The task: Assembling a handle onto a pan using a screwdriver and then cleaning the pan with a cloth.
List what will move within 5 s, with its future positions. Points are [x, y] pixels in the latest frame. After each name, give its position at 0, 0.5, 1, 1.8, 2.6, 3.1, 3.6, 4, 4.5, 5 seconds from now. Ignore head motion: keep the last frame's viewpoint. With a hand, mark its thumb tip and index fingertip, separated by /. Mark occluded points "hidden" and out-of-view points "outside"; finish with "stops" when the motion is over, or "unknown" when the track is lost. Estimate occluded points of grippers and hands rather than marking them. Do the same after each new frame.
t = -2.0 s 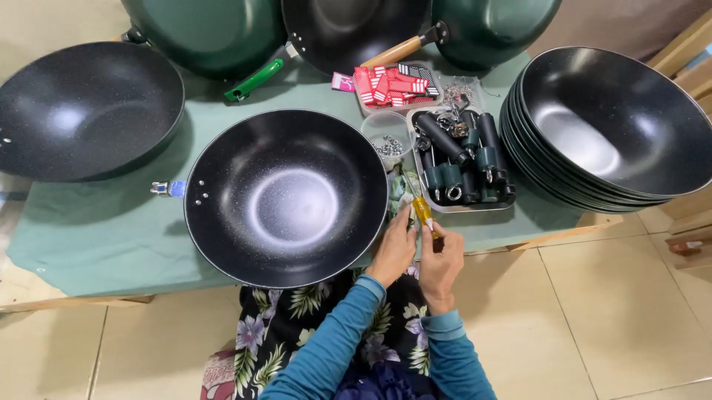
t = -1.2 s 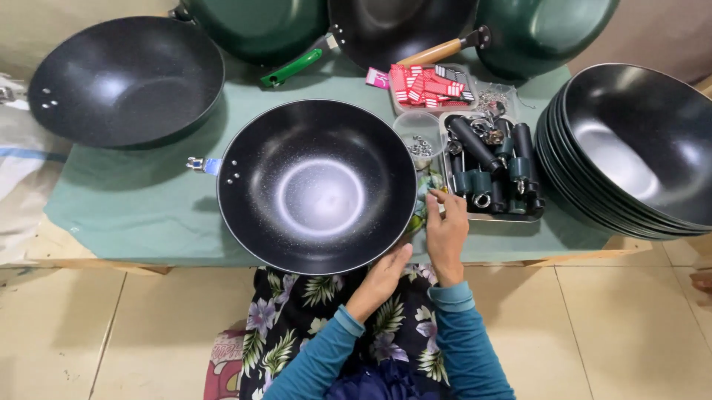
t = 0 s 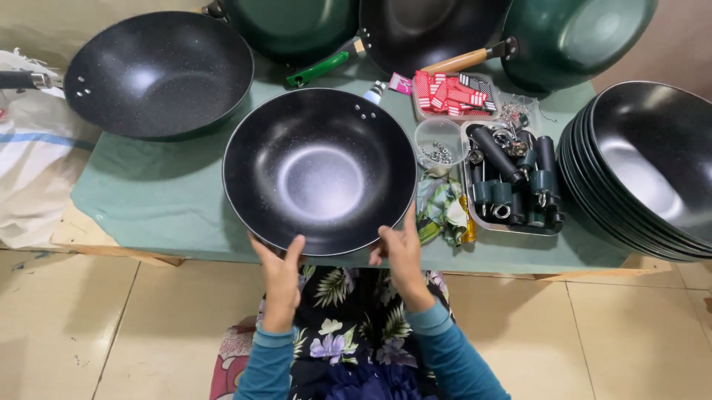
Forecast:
black wok with blue-taped bracket: [320, 172] [318, 162] [319, 155] stops
black tubular handle grip: [496, 154] [496, 154] [496, 154] [496, 154] [503, 151] [501, 168] [478, 178] [464, 192] [465, 244] [465, 252]
left hand: [301, 232]/[248, 225] [263, 214]/[246, 187] [257, 191]/[251, 189] [482, 187]/[488, 177] [492, 164]/[494, 159] [473, 170]/[463, 170] [453, 201]/[460, 211] [408, 177]/[420, 189] [395, 206]/[404, 214] [416, 215]/[420, 218]
right hand: [383, 231]/[413, 203] [416, 177]/[418, 167] [386, 210]/[401, 194] [513, 177]/[518, 169] [506, 166]/[525, 159] [512, 170]/[534, 145] [467, 187]/[480, 169] [466, 211]/[468, 186] [464, 262]/[477, 230] [462, 270]/[474, 244]

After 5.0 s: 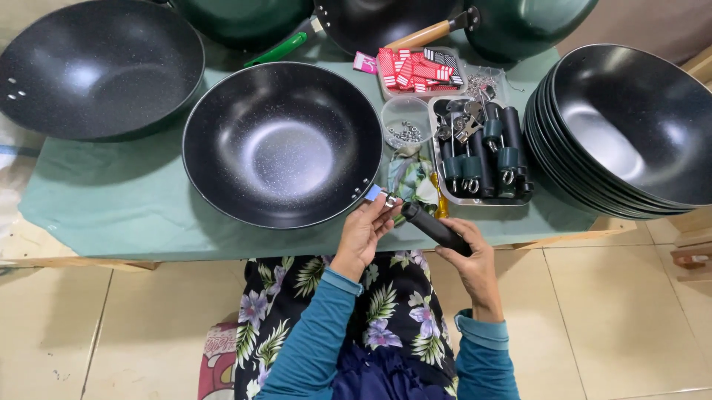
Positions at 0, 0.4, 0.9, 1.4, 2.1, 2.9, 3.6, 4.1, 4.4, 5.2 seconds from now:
black tubular handle grip: [436, 229] [434, 232] [433, 225] [434, 222] [425, 216] [426, 198] stops
left hand: [384, 196]/[390, 199] [376, 192]/[389, 194] [376, 194]/[385, 197] [376, 193]/[384, 198] [379, 194]/[385, 197] [392, 185]/[394, 189] [463, 237]/[474, 230] [479, 138]/[473, 131] [494, 133]/[482, 128] [467, 124]/[457, 120]
right hand: [434, 247]/[444, 220] [431, 254]/[440, 225] [438, 248]/[445, 221] [441, 239]/[439, 216] [433, 232]/[432, 208] [431, 205]/[433, 189] [488, 183]/[488, 175] [488, 148]/[504, 124] [490, 143]/[500, 121] [493, 145]/[508, 126]

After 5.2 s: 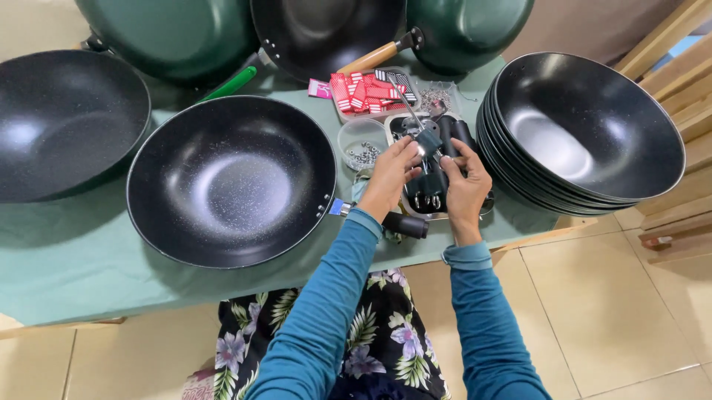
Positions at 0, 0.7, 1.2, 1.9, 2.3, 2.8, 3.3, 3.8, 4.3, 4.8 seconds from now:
green end cap with long eye bolt: [428, 141] [438, 217] [477, 249] [487, 279] [489, 280] [444, 245] [439, 233] [432, 231] stops
left hand: [414, 144]/[408, 139] [441, 216]/[438, 195] [451, 271]/[445, 235] [344, 212]/[351, 212] [344, 211]/[348, 211] [343, 209]/[348, 214] [342, 209]/[348, 213] [342, 208]/[347, 214] [341, 209]/[347, 214] [374, 221]/[378, 223]
right hand: [442, 161]/[453, 142] [445, 223]/[446, 210] [489, 265]/[486, 266] [505, 290]/[504, 281] [510, 289]/[507, 281] [469, 248]/[466, 239] [462, 231]/[460, 224] [447, 235]/[451, 220] [441, 239]/[453, 218] [439, 240]/[457, 212]

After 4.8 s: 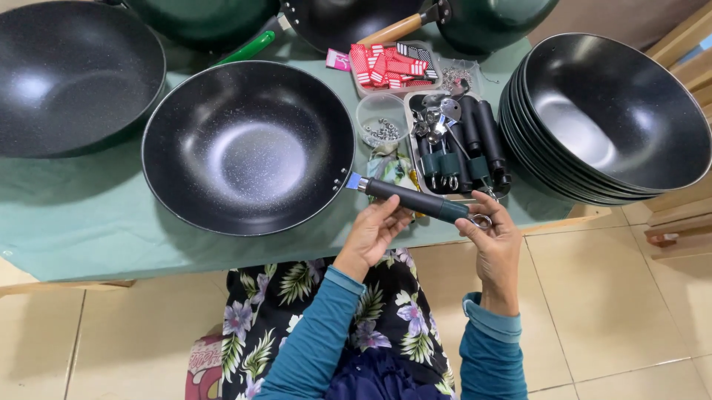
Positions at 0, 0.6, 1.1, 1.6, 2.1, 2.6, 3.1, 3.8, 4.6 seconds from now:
left hand: [394, 198]/[397, 201] [440, 205]/[440, 204] [439, 204]/[442, 198] [435, 198]/[437, 198] [435, 197]/[435, 201] [434, 196]/[433, 200] [434, 196]/[435, 199] stops
right hand: [460, 220]/[481, 194] [459, 216]/[479, 192] [481, 217]/[486, 205] [475, 221]/[481, 200] [471, 217]/[477, 201] [481, 201]/[483, 195] [476, 209]/[477, 200] [472, 223]/[482, 196] [477, 198]/[471, 211]

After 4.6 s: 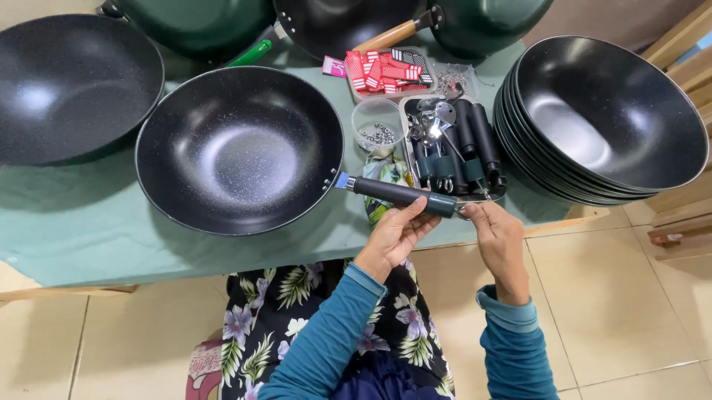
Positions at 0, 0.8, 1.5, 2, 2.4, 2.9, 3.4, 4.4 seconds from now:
right hand: [468, 201]/[463, 214] [468, 200]/[460, 223] [455, 220]/[456, 196] [454, 221]/[457, 200] [456, 209]/[461, 220] [460, 196]/[464, 223] [461, 214]/[458, 206] [457, 206]/[458, 217]

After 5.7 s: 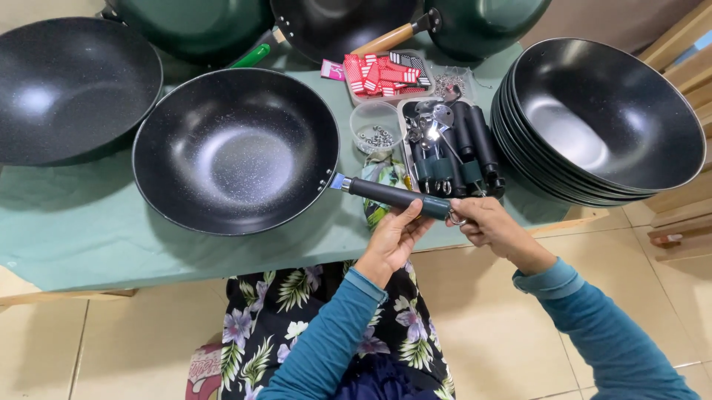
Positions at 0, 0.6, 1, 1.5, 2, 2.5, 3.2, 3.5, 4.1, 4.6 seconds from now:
left hand: [420, 202]/[419, 198] [420, 200]/[419, 199] [417, 199]/[416, 198] [416, 198]/[415, 198] [346, 180]/[361, 182] [337, 176]/[346, 171] stops
right hand: [453, 201]/[460, 221] [450, 220]/[452, 200] [450, 200]/[459, 228] [446, 213]/[450, 190] [442, 221]/[437, 197] [438, 214]/[441, 203] [443, 225]/[435, 189] [439, 225]/[432, 190] [443, 216]/[431, 204] [447, 206]/[444, 201]

